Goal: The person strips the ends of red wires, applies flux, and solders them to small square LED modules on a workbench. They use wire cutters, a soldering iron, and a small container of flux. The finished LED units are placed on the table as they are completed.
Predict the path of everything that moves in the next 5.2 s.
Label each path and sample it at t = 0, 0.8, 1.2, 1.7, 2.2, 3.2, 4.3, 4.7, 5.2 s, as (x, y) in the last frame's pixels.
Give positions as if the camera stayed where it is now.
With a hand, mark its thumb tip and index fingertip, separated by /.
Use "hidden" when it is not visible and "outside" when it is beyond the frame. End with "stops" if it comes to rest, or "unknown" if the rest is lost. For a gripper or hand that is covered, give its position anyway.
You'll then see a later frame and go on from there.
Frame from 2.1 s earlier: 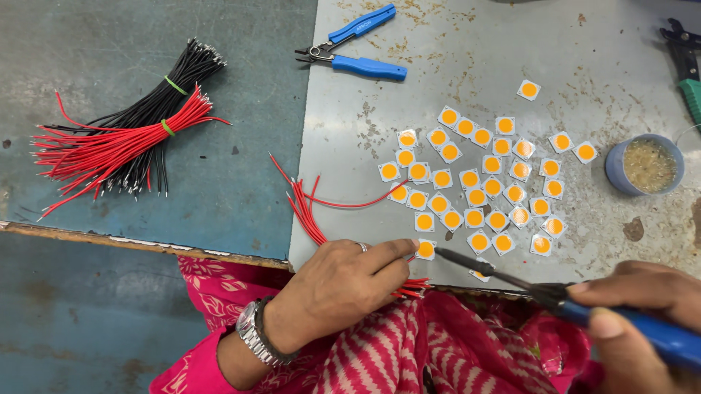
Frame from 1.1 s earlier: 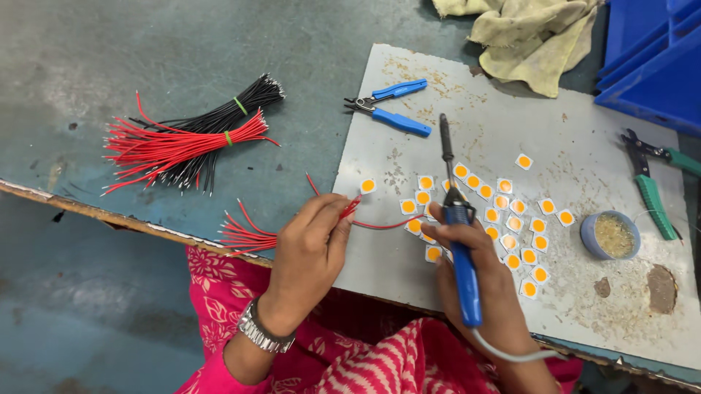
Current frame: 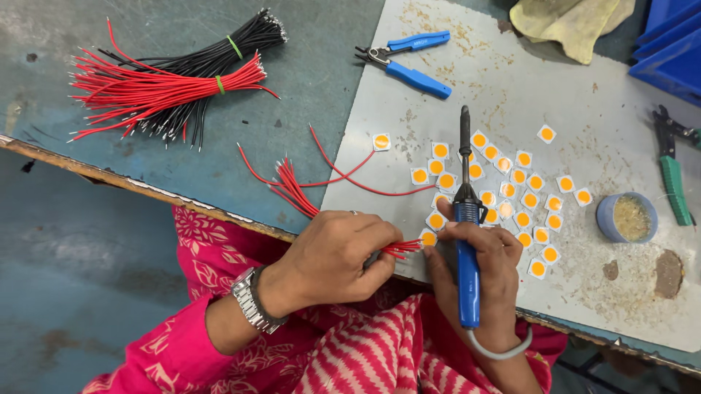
blue soldering iron: (467, 217) (532, 258) (596, 328) (554, 356) (552, 359) (574, 338) (558, 341) (554, 338) (550, 336)
small bunch of red wires: (326, 222) (358, 232) (359, 237) (361, 245) (356, 247) (360, 247) stops
square LED module: (428, 239) (446, 263) (447, 266) (449, 270) (444, 272) (445, 274) stops
left hand: (389, 257)/(392, 242) (417, 284)/(428, 260) (423, 290)/(430, 266) (427, 296)/(426, 276) (422, 298)/(423, 279) (426, 295)/(424, 279) (431, 294)/(436, 278) (429, 294)/(430, 280) (429, 295)/(428, 282)
right hand: (431, 251)/(454, 228) (501, 278)/(525, 263) (622, 347)/(612, 333) (564, 363)/(566, 338) (553, 359)/(555, 337) (595, 344)/(587, 324) (583, 349)/(574, 326) (578, 345)/(571, 322) (572, 344)/(566, 321)

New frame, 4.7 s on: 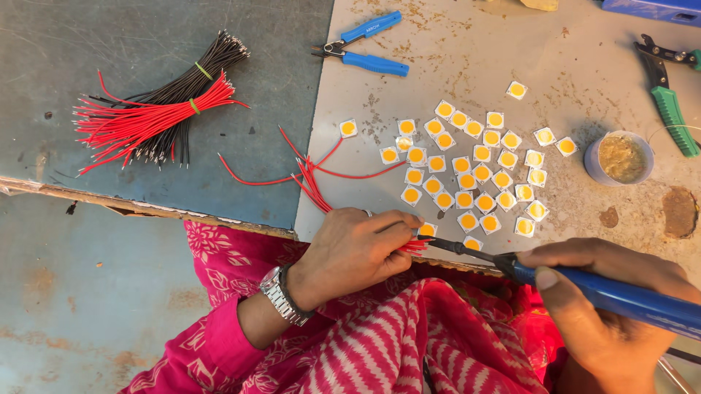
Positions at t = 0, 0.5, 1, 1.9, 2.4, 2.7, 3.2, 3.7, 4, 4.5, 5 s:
blue soldering iron: (528, 271) (525, 271) (532, 276) (529, 281) (561, 263) (489, 193) (477, 188) (464, 187) (476, 189) (489, 198) (612, 243)
small bunch of red wires: (335, 217) (335, 217) (335, 218) (332, 219) (333, 218) (295, 204) (292, 195) (333, 208) (335, 208) (340, 211) (351, 201)
square LED module: (427, 231) (428, 232) (429, 233) (427, 236) (425, 234) (371, 172) (362, 136) (386, 141) stops
square LED module: (472, 244) (472, 244) (472, 244) (472, 244) (472, 244) (472, 244) (472, 244) (435, 221) (437, 221) (436, 224) (438, 227)
left hand: (407, 252)/(406, 237) (408, 252)/(404, 240) (408, 252)/(405, 241) (400, 255)/(395, 245) (400, 254)/(394, 242) (367, 208)/(361, 194) (354, 187)/(354, 172) (395, 218)/(394, 202) (395, 220)/(405, 203) (406, 237)/(403, 226) (411, 237)/(420, 225)
right hand: (550, 273)/(544, 253) (546, 275)/(540, 254) (553, 281)/(548, 260) (545, 285)/(541, 263) (584, 260)/(579, 245) (471, 223)/(480, 203) (444, 224)/(459, 202) (426, 229)/(448, 206) (436, 231)/(462, 212) (448, 236)/(475, 220) (620, 291)/(642, 260)

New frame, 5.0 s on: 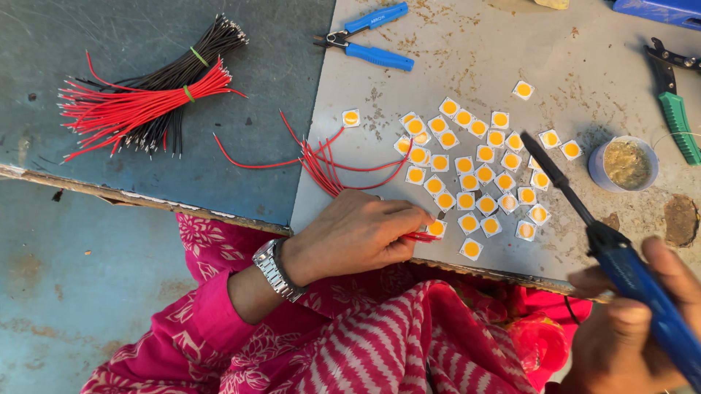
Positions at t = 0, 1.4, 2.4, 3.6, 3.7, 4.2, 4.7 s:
blue soldering iron: (613, 252) (543, 283) (560, 282) (482, 176) (492, 178) (478, 180) (474, 186)
small bunch of red wires: (348, 200) (352, 203) (354, 202) (301, 182) (299, 184) (336, 200) (338, 199)
square LED module: (436, 229) (438, 229) (440, 226) (362, 175) (363, 174) (384, 152) (384, 152)
square LED module: (471, 250) (471, 250) (471, 250) (440, 201) (437, 212) (429, 218) (429, 216)
left hand: (409, 239)/(418, 227) (413, 249)/(422, 229) (417, 248)/(422, 229) (363, 176)/(363, 160) (362, 176)/(363, 163) (400, 222)/(401, 207) (407, 236)/(405, 224)
right hand: (620, 302)/(642, 270) (557, 277)/(557, 264) (577, 285)/(575, 271) (458, 215)/(478, 189) (452, 220)/(481, 193) (433, 229)/(467, 198) (434, 229)/(464, 201)

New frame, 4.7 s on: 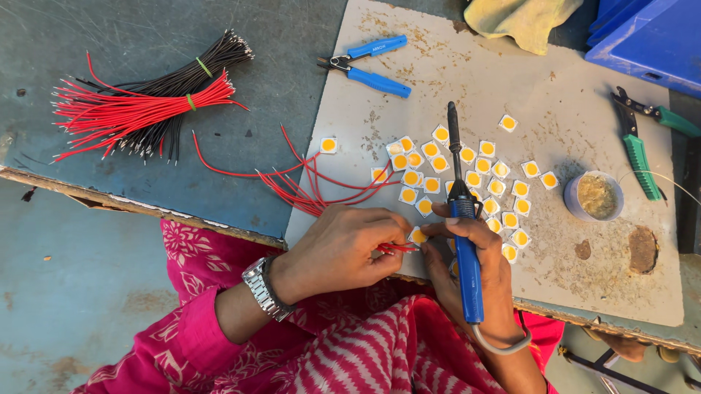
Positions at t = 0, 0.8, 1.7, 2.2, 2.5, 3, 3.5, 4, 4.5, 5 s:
blue soldering iron: (462, 210) (591, 224) (662, 257) (695, 263) outside outside (657, 276) (601, 309) (555, 298) (543, 292)
small bunch of red wires: (332, 216) (336, 211) (323, 204) (325, 207) (324, 207) (324, 206) (341, 209) (345, 209) stops
square LED module: (418, 236) (419, 237) (414, 233) (416, 235) (417, 236) (417, 237) (428, 236) stops
left hand: (398, 255)/(396, 244) (395, 250)/(401, 236) (390, 255)/(404, 228) (391, 256)/(403, 231) (394, 258)/(403, 232) (396, 262)/(408, 232) (403, 255)/(411, 235) (407, 258)/(414, 239) stops
right hand: (423, 250)/(454, 224) (516, 261)/(579, 242) (567, 276)/(656, 265) (561, 284)/(667, 266) (578, 297)/outside (645, 338)/outside (670, 342)/(686, 307) (637, 308)/(627, 305) (579, 297)/(583, 298) (567, 287)/(570, 287)

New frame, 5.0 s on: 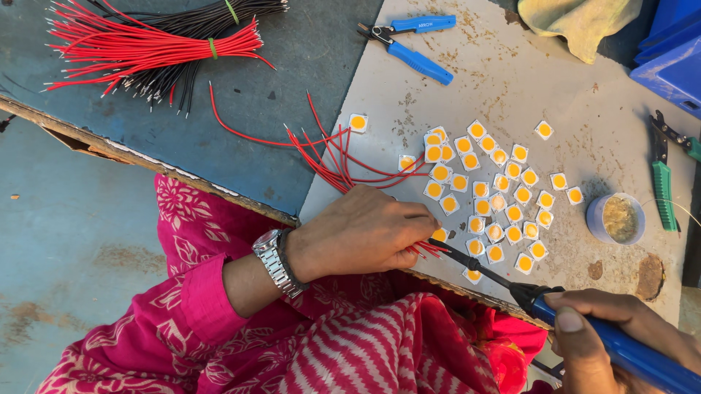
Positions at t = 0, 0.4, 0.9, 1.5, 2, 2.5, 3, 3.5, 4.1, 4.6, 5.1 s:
blue soldering iron: (543, 305) (543, 303) (541, 306) (550, 311) (556, 308) (537, 306) (556, 306) (544, 302) (566, 310) (582, 285) (512, 185)
small bunch of red wires: (354, 194) (354, 195) (354, 196) (354, 197) (355, 195) (355, 194) (354, 191) (354, 192) (353, 193) (354, 191) (332, 183)
square LED module: (439, 235) (440, 234) (441, 236) (442, 236) (441, 236) (442, 236) (440, 235) (442, 235) (439, 237) (439, 236) (420, 211)
left hand: (411, 251)/(418, 235) (412, 251)/(418, 235) (412, 250)/(417, 236) (413, 252)/(416, 238) (414, 252)/(420, 237) (415, 252)/(419, 237) (416, 252)/(423, 232) (416, 251)/(420, 231) (415, 252)/(421, 231) (414, 252)/(414, 229) (403, 222)/(401, 206)
right hand: (570, 304)/(570, 304) (568, 305)/(568, 302) (561, 304)/(565, 305) (581, 308)/(580, 310) (588, 310)/(585, 309) (561, 313)/(562, 307) (582, 315)/(582, 315) (567, 309)/(570, 306) (596, 317)/(597, 313) (615, 302)/(612, 296) (483, 222)/(498, 200)

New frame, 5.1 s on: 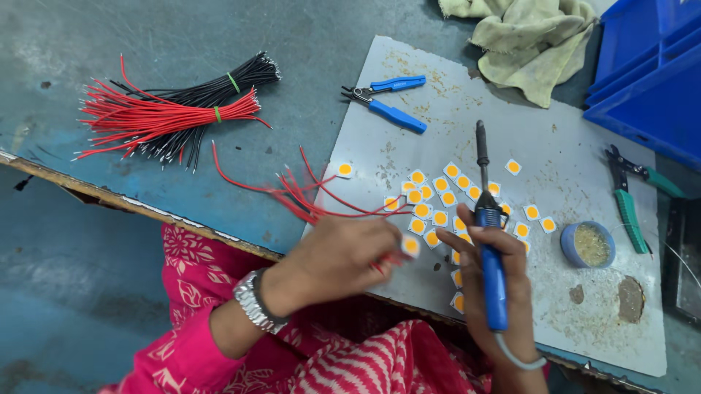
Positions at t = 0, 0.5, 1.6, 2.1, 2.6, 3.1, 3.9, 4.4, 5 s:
blue soldering iron: (489, 221) (476, 219) (467, 240) (479, 243) (609, 313) (639, 348) (577, 350) (533, 336) (534, 344)
small bunch of red wires: (326, 227) (306, 200) (340, 235) (345, 230) (346, 234) (341, 248) stops
square LED module: (411, 246) (390, 159) (402, 161) stops
square LED module: (459, 302) (422, 260) (428, 267) (426, 265) (426, 266) (423, 283) stops
left hand: (393, 260)/(390, 245) (367, 197)/(367, 183) (397, 280)/(400, 268) (401, 284)/(404, 263) (401, 285)/(409, 262) (400, 297)/(408, 279) stops
right hand: (467, 256)/(478, 235) (427, 261)/(458, 236) (427, 279)/(454, 259) (440, 278)/(470, 260) (611, 356)/(603, 336) outside/(614, 389) (610, 360)/(602, 361) (549, 333)/(555, 330) (550, 341)/(553, 338)

